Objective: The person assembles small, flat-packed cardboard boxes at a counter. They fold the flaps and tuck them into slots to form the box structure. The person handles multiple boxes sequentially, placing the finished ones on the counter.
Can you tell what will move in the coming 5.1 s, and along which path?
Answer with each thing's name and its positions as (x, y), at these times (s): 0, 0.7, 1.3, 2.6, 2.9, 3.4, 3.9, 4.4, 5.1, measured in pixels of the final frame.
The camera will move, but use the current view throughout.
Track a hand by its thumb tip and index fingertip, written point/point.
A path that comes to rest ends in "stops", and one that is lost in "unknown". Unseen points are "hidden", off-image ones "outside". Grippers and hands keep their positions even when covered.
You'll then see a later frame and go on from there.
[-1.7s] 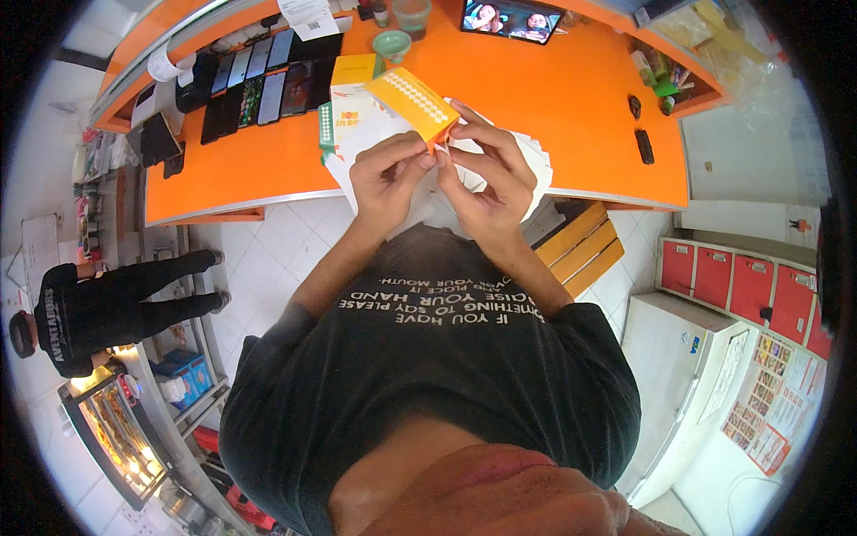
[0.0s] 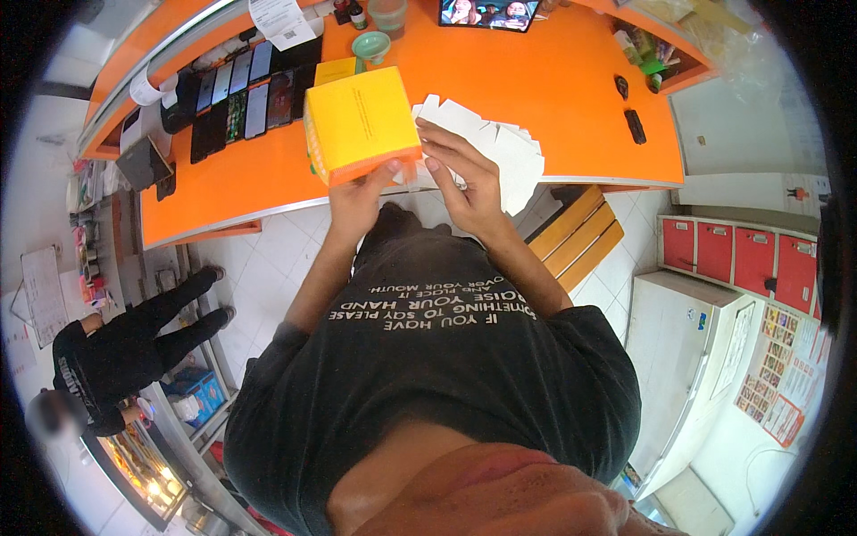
yellow and white printed cardboard box: (364, 131) (383, 158) (378, 143) (341, 120) (340, 113) stops
yellow and white printed cardboard box: hidden hidden hidden hidden hidden (473, 154) (478, 153) (376, 94) (213, 256)
left hand: (393, 161)/(386, 140) (405, 170)/(406, 139) (410, 151)/(405, 126) (273, 158)/(321, 120) (295, 141)/(289, 135) (379, 158)/(358, 137) (456, 161)/(462, 156) (405, 134)/(398, 112) (240, 234)/(232, 211)
right hand: (424, 167)/(422, 149) (430, 158)/(424, 153) (421, 146)/(415, 139) (347, 112)/(333, 71) (340, 109)/(319, 75) (488, 151)/(500, 114) (512, 150)/(512, 142) (458, 153)/(452, 145) (251, 237)/(244, 234)

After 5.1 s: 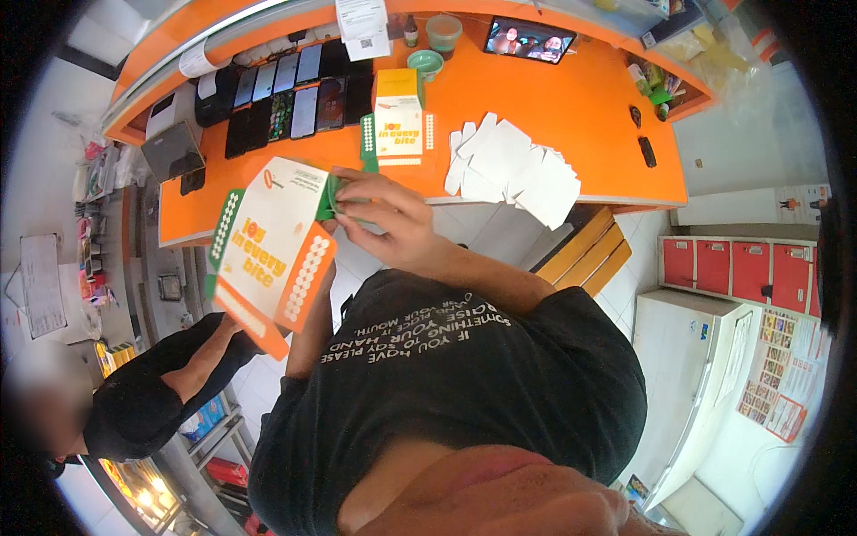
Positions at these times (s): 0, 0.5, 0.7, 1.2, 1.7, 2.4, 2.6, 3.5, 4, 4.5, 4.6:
yellow and white printed cardboard box: (279, 241) (223, 295) (228, 238) (217, 239) (266, 236) (302, 225) (330, 221) (450, 127) (435, 150) (417, 158) (402, 160)
left hand: (311, 221)/(302, 197) (253, 263)/(249, 238) (267, 277)/(258, 248) (220, 268)/(217, 254) (279, 256)/(277, 237) (356, 235)/(349, 213) (354, 211)/(362, 206) (418, 161)/(421, 144) (428, 154)/(424, 144) (416, 156)/(411, 149) (424, 162)/(419, 155)
right hand: (348, 217)/(347, 211) (260, 289)/(249, 280) (261, 285)/(245, 270) (269, 278)/(273, 239) (309, 275)/(301, 254) (363, 247)/(359, 237) (372, 253)/(362, 228) (464, 182)/(469, 144) (476, 169)/(474, 151) (465, 164)/(469, 154) (459, 163)/(465, 154)

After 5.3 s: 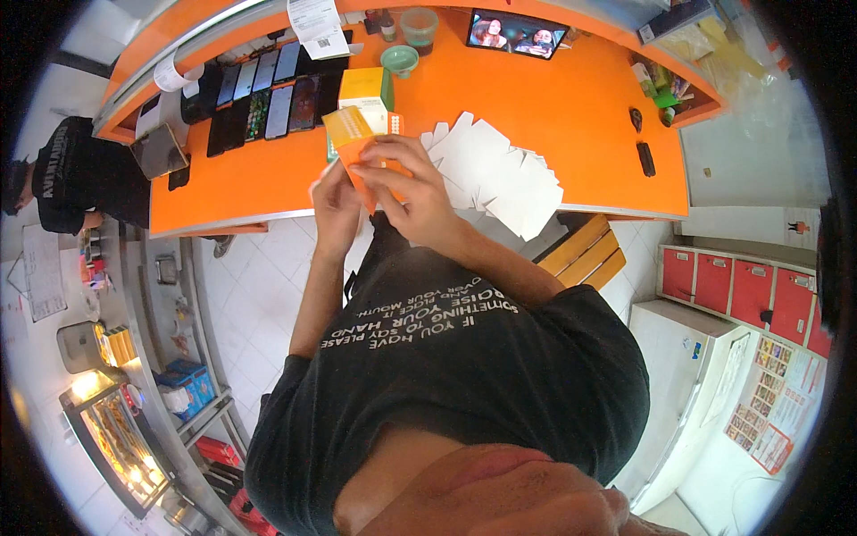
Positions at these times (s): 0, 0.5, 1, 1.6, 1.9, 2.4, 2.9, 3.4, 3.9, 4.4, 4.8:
yellow and white printed cardboard box: (354, 154) (386, 182) (344, 159) (353, 170) (351, 171) (389, 193) (365, 142) (362, 122) (361, 112) stops
left hand: (357, 178)/(365, 153) (379, 202)/(382, 198) (327, 198)/(324, 180) (355, 189)/(358, 171) (376, 181)/(364, 161) (340, 168)/(369, 158) (285, 170)/(344, 145) (342, 156)/(321, 150) (328, 143)/(308, 128) (289, 78)/(286, 69) (292, 78)/(288, 67)
right hand: (368, 190)/(361, 170) (383, 203)/(379, 143) (383, 186)/(386, 148) (386, 185)/(387, 171) (389, 179)/(382, 173) (396, 202)/(385, 133) (368, 131)/(358, 96) (361, 118)/(346, 84) (477, 143)/(492, 115) (516, 218)/(532, 205) (517, 234)/(533, 221)

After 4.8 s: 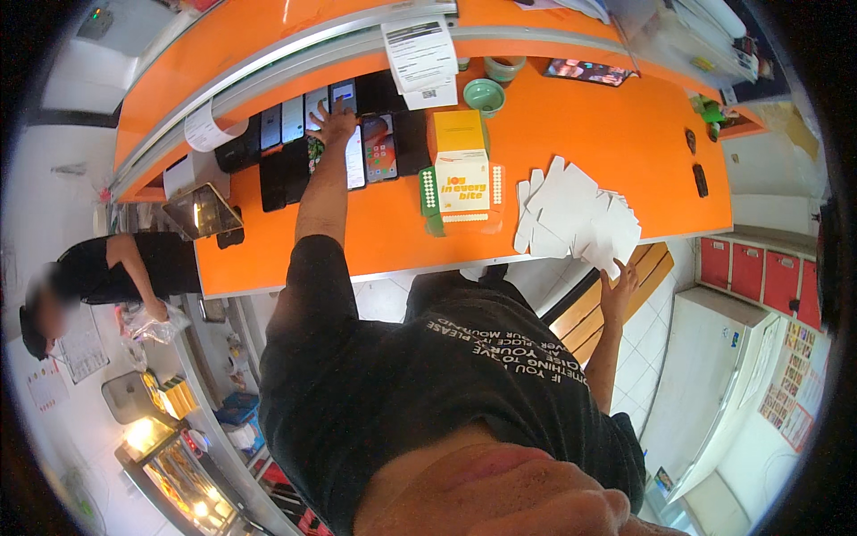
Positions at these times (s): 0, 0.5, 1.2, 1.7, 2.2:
yellow and white printed cardboard box: (584, 214) (584, 214) (598, 224) (551, 225) (496, 310)
left hand: (347, 109)/(338, 95) (360, 174)/(343, 160) (479, 241)/(481, 227) (546, 256)/(550, 228) (517, 271)/(507, 247)
right hand: (603, 272)/(616, 260) (595, 226)/(619, 199) (623, 219)/(623, 212) (591, 277)/(590, 268) (579, 296)/(582, 288)

